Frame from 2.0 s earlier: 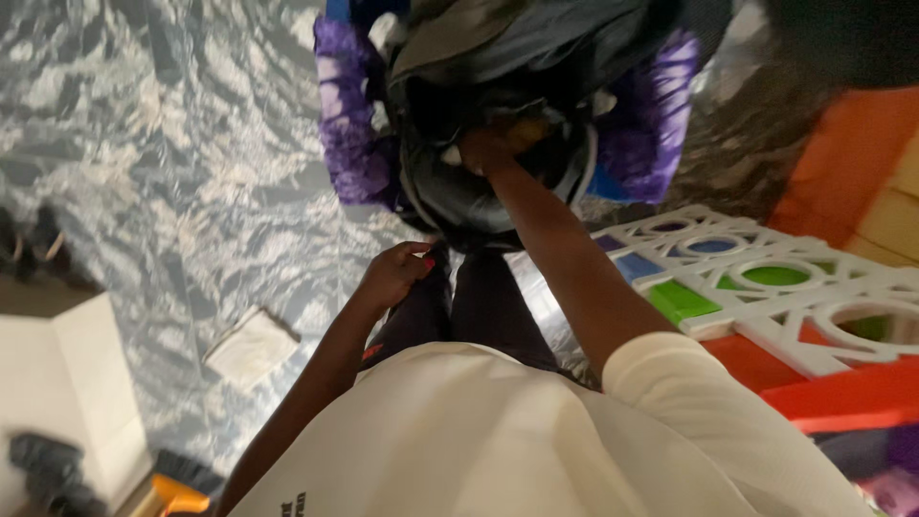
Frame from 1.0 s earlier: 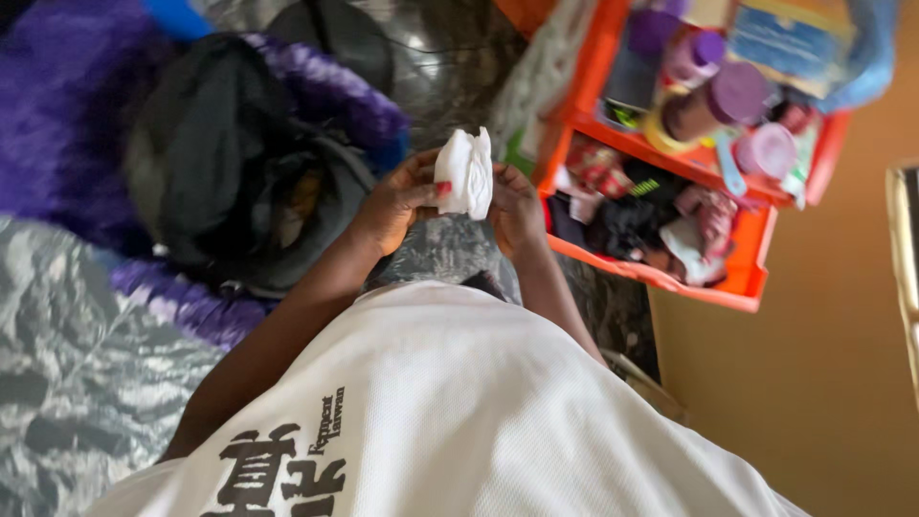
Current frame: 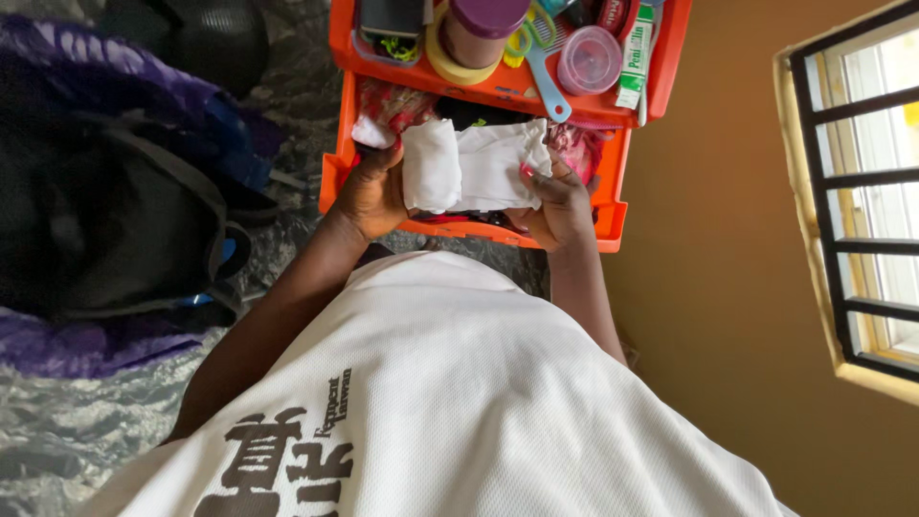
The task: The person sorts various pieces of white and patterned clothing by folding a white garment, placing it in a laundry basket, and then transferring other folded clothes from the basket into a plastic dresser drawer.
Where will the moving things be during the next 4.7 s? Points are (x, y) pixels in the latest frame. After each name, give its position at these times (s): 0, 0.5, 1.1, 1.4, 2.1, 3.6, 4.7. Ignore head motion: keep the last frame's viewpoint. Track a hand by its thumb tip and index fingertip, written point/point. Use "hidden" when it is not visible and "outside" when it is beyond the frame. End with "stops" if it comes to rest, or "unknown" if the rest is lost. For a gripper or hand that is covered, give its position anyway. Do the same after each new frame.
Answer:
long white socks: (474, 167) (515, 165) (511, 185) (516, 190) (488, 148) (500, 140) (452, 127)
left hand: (395, 148)/(431, 127) (434, 135)/(463, 160) (382, 106)/(402, 85) (382, 98)/(407, 92) (328, 73)/(343, 63) (411, 122)/(406, 107) (400, 102)/(377, 76)
right hand: (524, 171)/(522, 143) (573, 190)/(581, 137) (637, 265)/(654, 228) (658, 277)/(674, 244) (658, 213)/(664, 194) (595, 151)/(607, 122) (522, 146)/(526, 118)

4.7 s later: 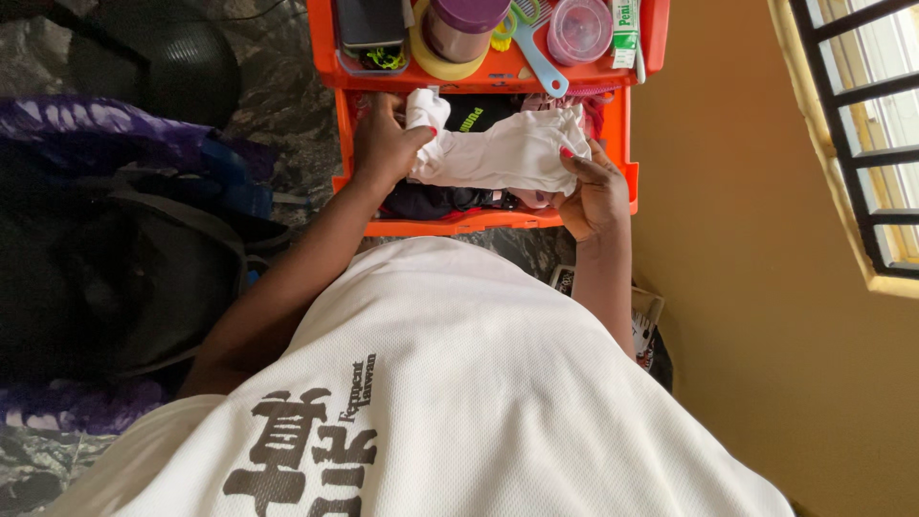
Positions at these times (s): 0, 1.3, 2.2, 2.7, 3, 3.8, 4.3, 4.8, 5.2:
long white socks: (495, 151) (503, 169) (387, 178) (369, 148) (354, 158) (401, 213) stops
folded white cloth: hidden hidden hidden hidden hidden hidden hidden (167, 331) (105, 327)
left hand: (430, 130)/(402, 107) (469, 164)/(464, 156) (353, 159)/(350, 146) (382, 178)/(362, 161) (379, 192)/(354, 174) (210, 315)/(204, 309) (184, 332)/(190, 332) (164, 348)/(133, 343) (78, 338)/(110, 315)
right hand: (566, 157)/(564, 127) (462, 201)/(495, 147) (409, 166)/(379, 144) (388, 153)/(379, 128) (380, 176)/(351, 133) (186, 289)/(177, 268) (145, 323)/(138, 317) (177, 325)/(176, 322) (124, 308)/(110, 307)

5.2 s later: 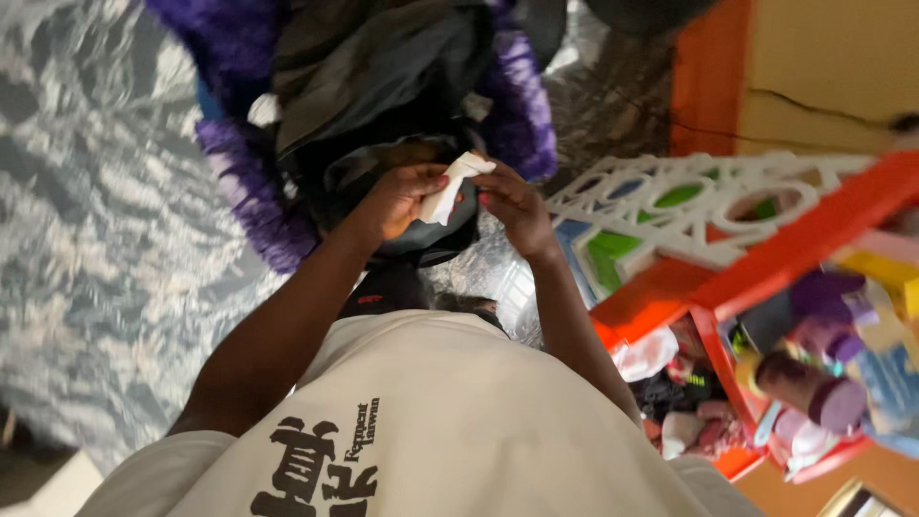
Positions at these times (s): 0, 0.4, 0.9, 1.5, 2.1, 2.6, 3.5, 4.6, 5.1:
folded white cloth: (454, 187) (571, 249) (687, 383) (711, 433) (723, 447) (655, 397) (626, 322) (641, 378) (641, 378)
left hand: (441, 177)/(457, 175) (575, 279)/(578, 253) (721, 421)/(727, 392) (748, 490)/(771, 458) (724, 442)/(719, 385) (697, 427)/(694, 407) (635, 338)/(645, 317) (395, 222)/(393, 212) (375, 161)/(372, 151)
right hand: (485, 198)/(477, 182) (609, 290)/(607, 253) (736, 447)/(771, 441) (758, 496)/(771, 501) outside/(793, 503) (716, 457)/(716, 443) (650, 359)/(701, 347) (467, 321)/(475, 290) (472, 292)/(480, 270)

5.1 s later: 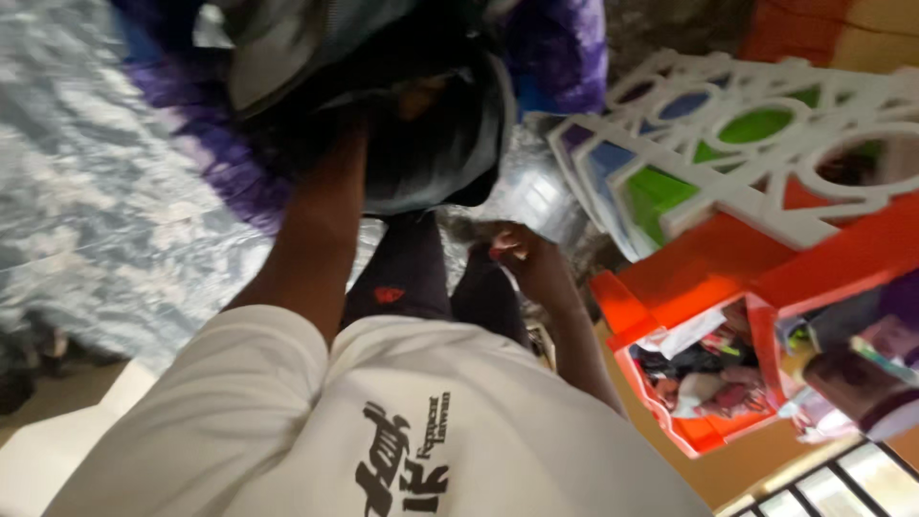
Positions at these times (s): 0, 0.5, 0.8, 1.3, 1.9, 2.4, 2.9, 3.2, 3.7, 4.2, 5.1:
blue striped garment with pink spots: hidden hidden (437, 109) (625, 304) outside outside outside outside outside outside outside
cream garment: hidden hidden hidden (522, 266) (653, 435) (710, 449) (718, 444) (717, 430) (714, 436) (707, 461) outside
rainbow leopard-print garment: hidden hidden hidden (460, 251) (621, 400) (691, 423) (699, 418) (697, 404) (691, 408) (689, 438) (736, 456)
white garment with red trim: hidden hidden hidden (488, 281) (618, 425) (655, 448) (665, 442) (663, 429) (663, 434) (667, 453) (701, 472)
left hand: (384, 88)/(381, 75) (386, 73)/(383, 54) (403, 129)/(402, 105) (499, 221)/(517, 203) (647, 397)/(667, 394) (711, 445)/(709, 422) (726, 436)/(721, 417) (726, 421)/(716, 404) (711, 423)/(707, 412) (692, 455)/(708, 447) (749, 471)/(741, 468)
right hand: (499, 253)/(508, 227) (505, 256)/(515, 229) (512, 236)/(517, 207) (580, 297)/(578, 244) (736, 472)/(738, 469) outside (703, 456)/(725, 450) (678, 417)/(696, 404) (654, 413)/(682, 407) (721, 455)/(727, 436) outside

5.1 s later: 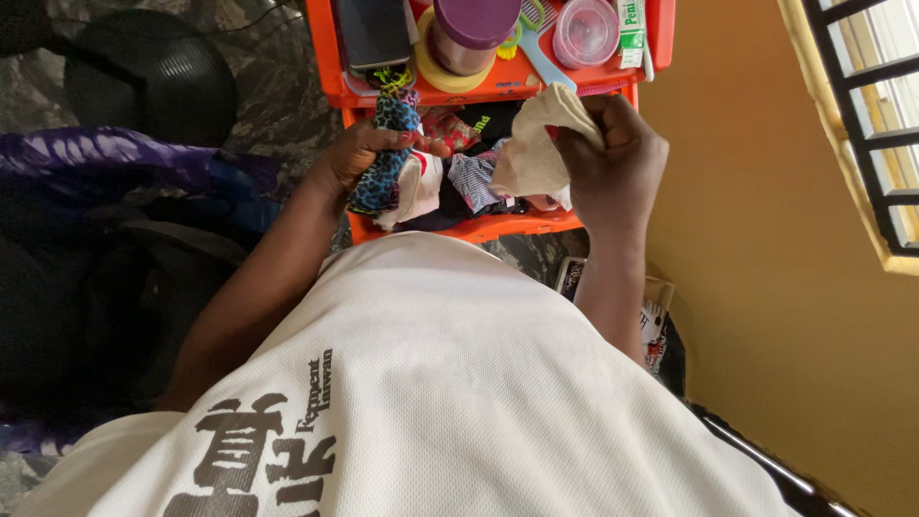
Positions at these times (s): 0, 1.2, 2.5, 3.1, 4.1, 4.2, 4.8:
cream garment: (540, 144) (496, 147) (517, 133) stops
rainbow leopard-print garment: (386, 148) (389, 159) (435, 158) (440, 170) (449, 182) (449, 183) (462, 158)
white garment with red trim: (408, 190) (409, 197) (399, 196) (394, 200) (400, 206) (402, 212) (421, 200)
left hand: (407, 141)/(427, 144) (408, 130)/(422, 140) (419, 147)/(420, 134) (415, 165)/(418, 146) (417, 152)/(422, 142) (421, 164)/(428, 152) (427, 133)/(439, 142)
right hand: (561, 128)/(574, 111) (463, 189)/(483, 132) (461, 164)/(463, 148) (451, 175)/(446, 154) (461, 178)/(446, 168) (462, 180)/(452, 181) (480, 161)/(474, 146)

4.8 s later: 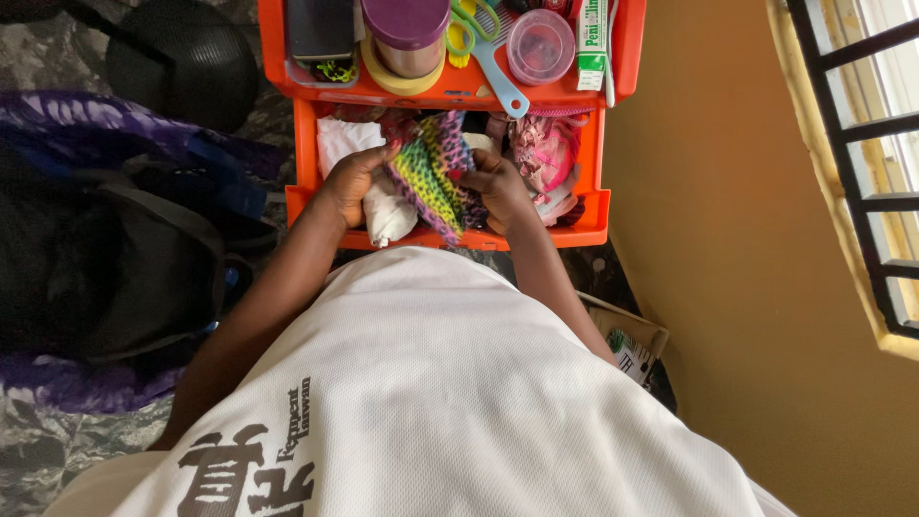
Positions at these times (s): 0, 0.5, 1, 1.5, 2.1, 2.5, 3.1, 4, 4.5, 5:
rainbow leopard-print garment: (432, 174) (441, 171) (438, 173) (416, 172) (426, 157) (417, 178) (402, 176) (375, 209) stops
white garment with red trim: (388, 213) (394, 216) (386, 213) (387, 212) (389, 212) (377, 219) (346, 205) (402, 159) (394, 160) (404, 158)
left hand: (396, 146)/(411, 156) (413, 167)/(419, 167) (405, 166)/(408, 160) (403, 165)/(406, 157) (391, 162)/(399, 159) (391, 179)/(394, 171) (354, 157)/(351, 151) (364, 139)/(368, 117) (370, 161)/(384, 136) (360, 156)/(379, 123)
right hand: (449, 178)/(445, 163) (465, 165)/(463, 147) (477, 162)/(477, 151) (447, 174)/(449, 139) (420, 202)/(408, 182) (433, 184)/(430, 167) (431, 171)/(430, 161) (405, 177)/(401, 153) (406, 186)/(422, 176) (428, 158)/(428, 140)

